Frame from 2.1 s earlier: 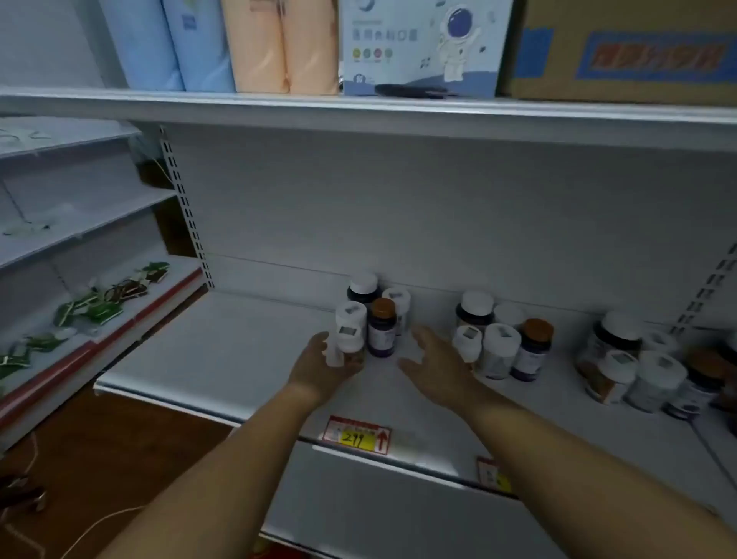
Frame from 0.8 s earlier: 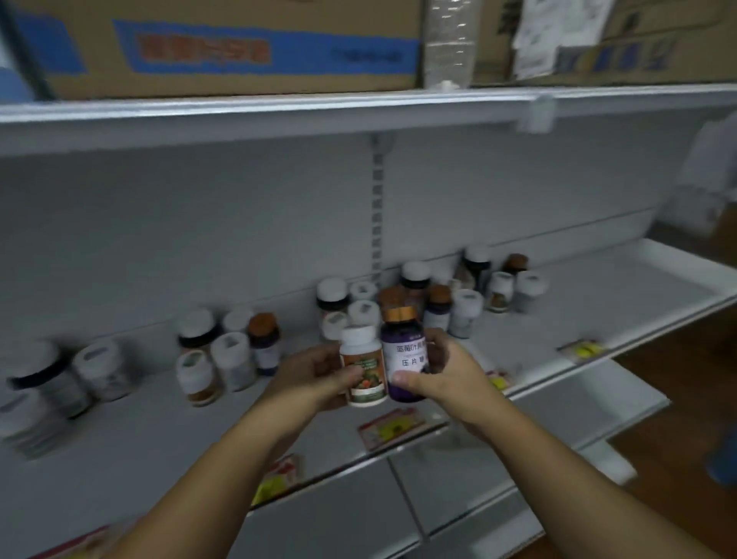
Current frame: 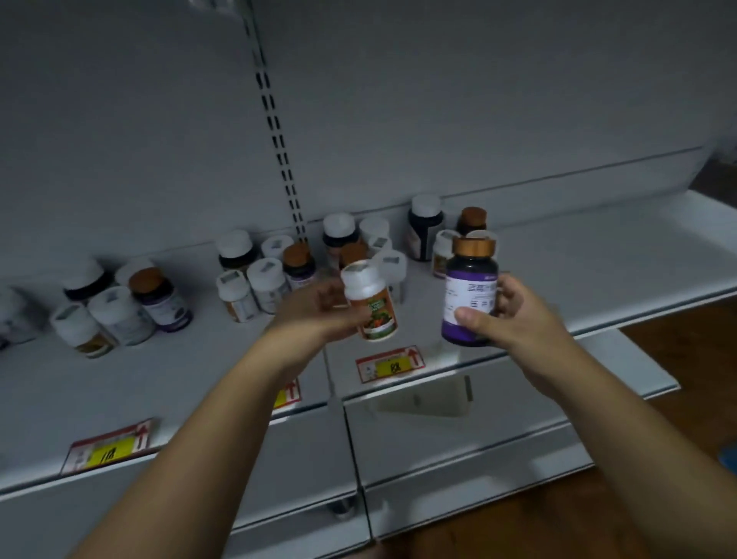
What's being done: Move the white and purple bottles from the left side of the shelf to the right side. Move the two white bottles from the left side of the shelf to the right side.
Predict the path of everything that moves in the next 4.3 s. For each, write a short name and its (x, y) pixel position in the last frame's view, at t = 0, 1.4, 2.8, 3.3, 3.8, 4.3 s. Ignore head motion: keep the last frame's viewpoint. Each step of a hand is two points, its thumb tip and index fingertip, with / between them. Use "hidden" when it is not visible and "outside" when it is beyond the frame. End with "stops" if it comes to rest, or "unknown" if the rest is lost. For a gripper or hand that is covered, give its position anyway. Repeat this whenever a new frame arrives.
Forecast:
small white bottle with orange label: (370, 301) (368, 331) stops
purple bottle with copper cap: (470, 292) (513, 299) stops
white bottle with dark-striped label: (390, 274) (390, 274) (446, 224) (310, 306) (218, 355) (219, 351)
white bottle with gold label: (486, 235) (486, 235) (493, 218) (366, 281) (269, 302) (46, 366)
left hand: (371, 307)/(368, 282) (375, 254)/(378, 250) (452, 177)/(442, 184) (305, 252)/(298, 257) (242, 342)/(218, 319) outside
right hand: (461, 324)/(462, 284) (545, 295)/(533, 256) (504, 185)/(470, 195) (367, 253)/(337, 250) (253, 289)/(259, 264) outside/(2, 343)

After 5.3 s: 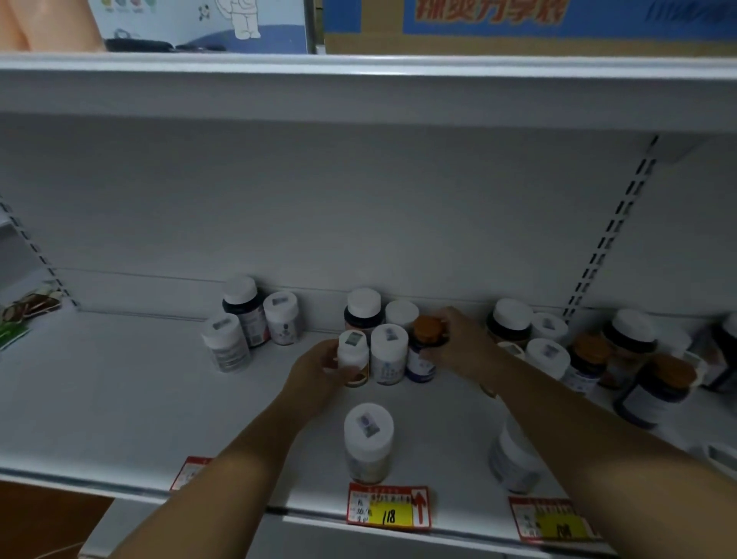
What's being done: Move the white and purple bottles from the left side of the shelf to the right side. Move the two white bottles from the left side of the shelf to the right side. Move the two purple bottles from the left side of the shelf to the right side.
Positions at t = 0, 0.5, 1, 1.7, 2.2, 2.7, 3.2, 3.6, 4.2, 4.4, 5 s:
small white bottle with orange label: (354, 357) (484, 367) outside outside stops
purple bottle with copper cap: (424, 348) (556, 368) outside outside outside stops
small white bottle with orange label: (695, 376) (695, 376) (695, 376) (695, 376) (695, 376) (685, 385) outside (698, 404) (696, 424) stops
small white bottle with orange label: outside outside outside outside outside outside outside outside (705, 424) stops
purple bottle with copper cap: (654, 391) (654, 391) (654, 391) (654, 391) (654, 391) (654, 391) (654, 391) (654, 391) (654, 391) (653, 376) (664, 348)
left hand: (355, 368)/(348, 345) (482, 370)/(480, 351) outside outside/(724, 433) (731, 359)/(721, 367) (678, 370)/(667, 358) outside (710, 385)/(681, 372) (694, 380)/(671, 393) (701, 379)/(671, 345) (712, 314)/(694, 296)
right hand: (415, 352)/(423, 325) (564, 322)/(559, 315) outside outside outside outside outside outside outside/(718, 380) outside outside

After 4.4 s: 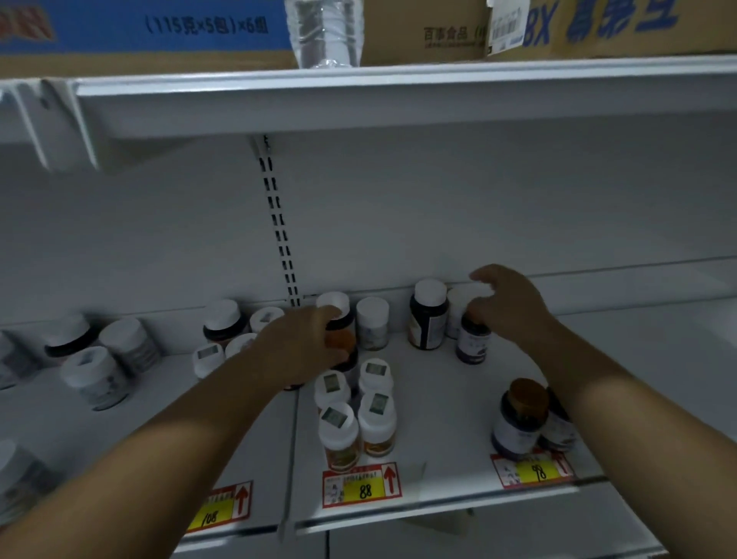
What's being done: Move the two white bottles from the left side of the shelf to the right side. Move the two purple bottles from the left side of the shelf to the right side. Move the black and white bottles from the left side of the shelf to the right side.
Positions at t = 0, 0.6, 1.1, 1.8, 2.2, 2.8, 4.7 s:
purple bottle with copper cap: (341, 349) (343, 322) (424, 354) (495, 352) (488, 370) (486, 378) (486, 378)
purple bottle with copper cap: (473, 334) (481, 325) (482, 345) (556, 341) (532, 365) (533, 369) hidden
black bottle with white cap and pink label: (428, 313) (428, 313) (428, 313) (428, 313) (428, 313) (430, 318) outside
white bottle with dark-striped label: (459, 307) (459, 307) (459, 307) (459, 307) (459, 307) (464, 312) (202, 446)
left hand: (345, 346)/(339, 319) (334, 289)/(332, 274) (423, 292)/(454, 273) (495, 335)/(509, 306) (501, 358)/(510, 332) (435, 311)/(420, 281) outside
right hand: (471, 300)/(469, 276) (482, 306)/(491, 309) (495, 289)/(462, 278) (569, 325)/(566, 309) (545, 355)/(539, 347) (455, 314)/(464, 295) (20, 400)/(61, 370)

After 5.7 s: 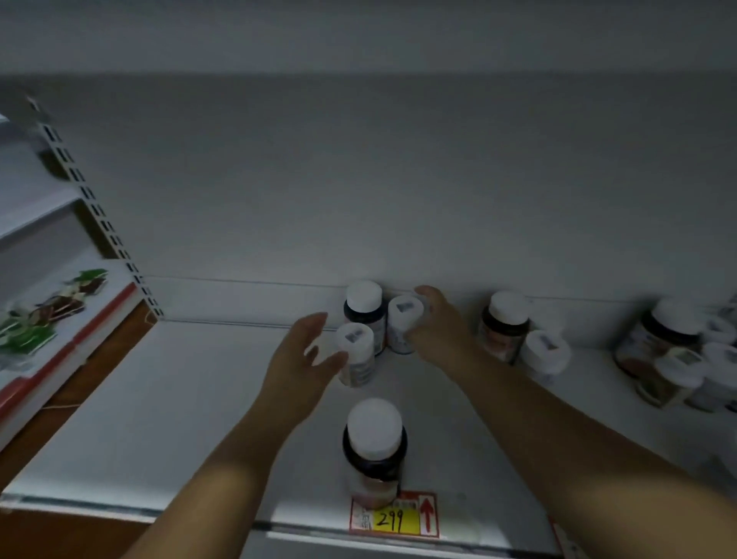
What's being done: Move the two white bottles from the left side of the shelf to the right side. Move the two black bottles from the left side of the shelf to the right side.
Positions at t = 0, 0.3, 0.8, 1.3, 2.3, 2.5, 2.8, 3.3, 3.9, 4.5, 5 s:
white bottle with gold label: (355, 354) (351, 358) (493, 388) (709, 444) (658, 462) (649, 465) (637, 469) stops
white bottle with dark-striped label: (404, 323) (408, 329) (566, 388) outside outside (725, 414) (715, 416) stops
black bottle with white cap and pink label: (365, 313) (365, 313) (365, 313) (365, 313) (365, 313) (365, 313) (365, 313) (365, 320) (384, 281) (387, 328) (345, 330)
black bottle with white cap and pink label: (503, 326) (503, 326) (503, 326) (503, 326) (503, 326) (503, 326) (503, 326) (499, 332) (484, 316) (492, 366) (459, 399)
left hand: (343, 357)/(331, 320) (369, 365)/(353, 332) (503, 342)/(474, 301) outside/(707, 399) (730, 382)/(681, 396) (711, 408)/(661, 405) (627, 314)/(591, 306) (381, 318)/(355, 291) (357, 226)/(388, 220) (360, 263)/(378, 244) (327, 300)/(340, 281)
right hand: (406, 327)/(414, 287) (399, 322)/(413, 300) (596, 359)/(542, 312) outside outside (734, 418)/(721, 405) (709, 352)/(706, 344) (489, 321)/(500, 291) (519, 264)/(511, 243) (509, 309)/(507, 270) (456, 374)/(473, 349)

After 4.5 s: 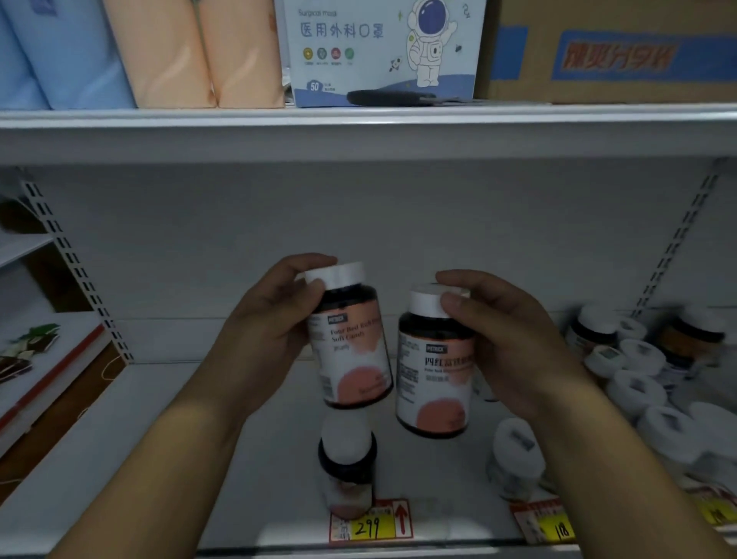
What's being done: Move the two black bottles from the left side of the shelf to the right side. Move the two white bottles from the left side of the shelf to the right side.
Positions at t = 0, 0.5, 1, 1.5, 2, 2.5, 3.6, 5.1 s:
black bottle with white cap and pink label: (348, 335) (315, 349) (348, 387) (340, 395) stops
black bottle with white cap and pink label: (435, 361) (417, 404) (403, 445) (409, 451) stops
white bottle with dark-striped label: (491, 371) (491, 371) (491, 371) (491, 371) (498, 368) (583, 342) (645, 327) (679, 394)
white bottle with gold label: (492, 333) (492, 333) (492, 333) (492, 333) (498, 329) (642, 346) (507, 395) (507, 395)
left hand: (322, 282)/(335, 266) (297, 322)/(308, 305) (336, 388)/(346, 374) (440, 336)/(461, 315) (506, 364)/(488, 334) (556, 309)/(576, 288) (646, 329)/(624, 260) (612, 348)/(598, 349)
right hand: (435, 307)/(434, 280) (412, 375)/(423, 351) (399, 440)/(410, 417) (541, 341)/(508, 303) (501, 342)/(501, 327) (649, 322)/(633, 310) (656, 315)/(618, 271) (640, 346)/(673, 338)

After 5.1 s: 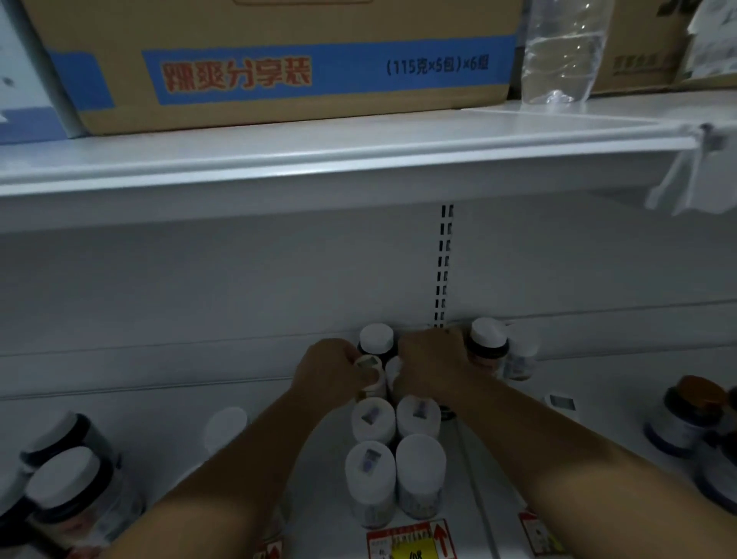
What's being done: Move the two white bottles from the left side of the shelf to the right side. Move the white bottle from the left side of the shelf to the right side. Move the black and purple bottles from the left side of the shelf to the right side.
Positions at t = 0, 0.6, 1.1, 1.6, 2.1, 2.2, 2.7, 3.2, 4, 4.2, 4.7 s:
small white bottle with orange label: (368, 376) (222, 391) (84, 436) (359, 430) outside outside (545, 364) (507, 388) (499, 399) (499, 399) hidden
white bottle with gold label: (397, 375) (326, 379) (273, 423) (274, 429) (274, 435) stops
black bottle with white cap and pink label: (377, 342) (377, 342) (377, 342) (377, 342) (377, 342) (377, 342) (377, 342) (377, 342) (369, 337) (346, 323) (104, 362)
purple bottle with copper cap: (445, 390) (445, 390) (445, 390) (445, 390) (445, 390) (445, 390) (445, 390) (445, 390) (450, 369) (436, 349) (179, 377)
left hand: (372, 372)/(361, 373) (216, 327)/(223, 322) (99, 377)/(118, 365) (365, 392)/(361, 366) (639, 329)/(618, 323) (554, 331)/(558, 329) (517, 416)/(487, 403) (401, 352)/(426, 350) (370, 324)/(358, 299) (334, 283)/(342, 268) (86, 335)/(83, 303)
right hand: (393, 370)/(408, 363) (317, 330)/(311, 326) (259, 439)/(265, 414) (343, 449)/(351, 380) (703, 399)/(708, 346) (704, 373)/(734, 332) (523, 373)/(525, 342) (502, 400)/(512, 394) (448, 340)/(452, 347) (426, 296)/(421, 291) (137, 339)/(140, 328)

